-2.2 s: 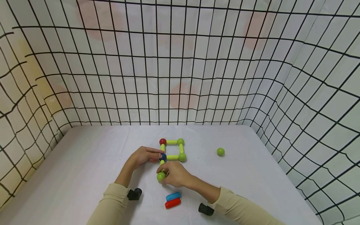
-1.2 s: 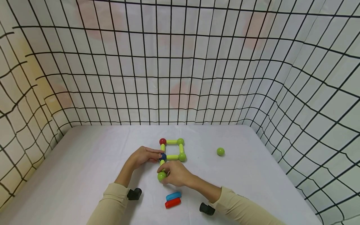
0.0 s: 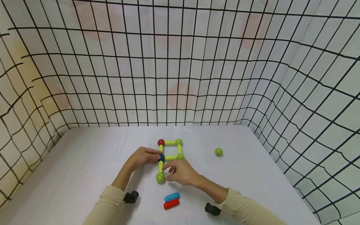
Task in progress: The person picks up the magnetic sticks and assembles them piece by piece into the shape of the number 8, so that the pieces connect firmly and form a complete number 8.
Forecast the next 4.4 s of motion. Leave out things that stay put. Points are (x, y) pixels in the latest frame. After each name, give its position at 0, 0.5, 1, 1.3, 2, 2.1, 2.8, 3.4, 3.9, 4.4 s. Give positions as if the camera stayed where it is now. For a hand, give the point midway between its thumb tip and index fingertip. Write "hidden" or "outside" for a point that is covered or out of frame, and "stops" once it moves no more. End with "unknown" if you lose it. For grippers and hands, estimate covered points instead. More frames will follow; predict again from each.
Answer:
blue magnetic stick: (172, 197) (172, 197) (172, 197) (172, 197) (172, 197) (171, 197) (172, 193) (172, 192) (173, 183) (171, 179)
left hand: (163, 155) (163, 154) (162, 162) (164, 172) (165, 175) stops
right hand: (167, 175) (176, 172) (177, 177) (175, 183) (173, 193) (173, 194) (174, 194) (174, 193) (175, 184) (173, 179)

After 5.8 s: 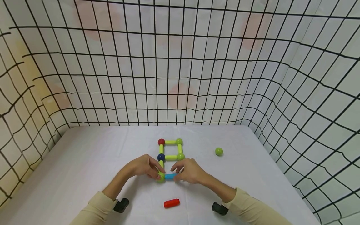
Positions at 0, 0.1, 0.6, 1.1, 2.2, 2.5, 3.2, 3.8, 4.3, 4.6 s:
green magnetic ball: (219, 151) (219, 151) (219, 151) (219, 151) (219, 151) (219, 151) (218, 151) (209, 155) (197, 162) (192, 166)
right hand: (175, 174) (177, 171) (196, 154) (216, 147) (221, 150) (221, 151) (220, 151) (211, 155) (199, 162) (194, 166)

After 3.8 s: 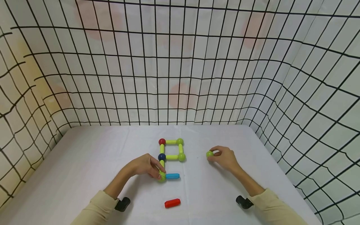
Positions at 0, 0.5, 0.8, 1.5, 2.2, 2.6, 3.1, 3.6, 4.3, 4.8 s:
green magnetic ball: (210, 155) (198, 163) (193, 166) (186, 174) stops
right hand: (211, 155) (200, 162) (195, 166) (187, 174) (185, 176) (185, 176) (184, 174) (178, 181) (172, 200) (172, 203)

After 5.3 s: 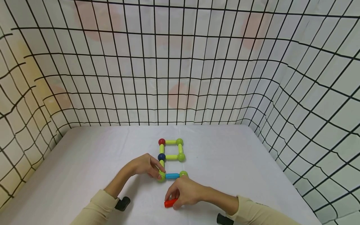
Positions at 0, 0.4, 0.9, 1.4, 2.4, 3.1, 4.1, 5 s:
red magnetic stick: (172, 202) (172, 200) (175, 185) (180, 169) (183, 162) (183, 164) stops
right hand: (172, 204) (173, 201) (175, 186) (180, 169) (183, 161) stops

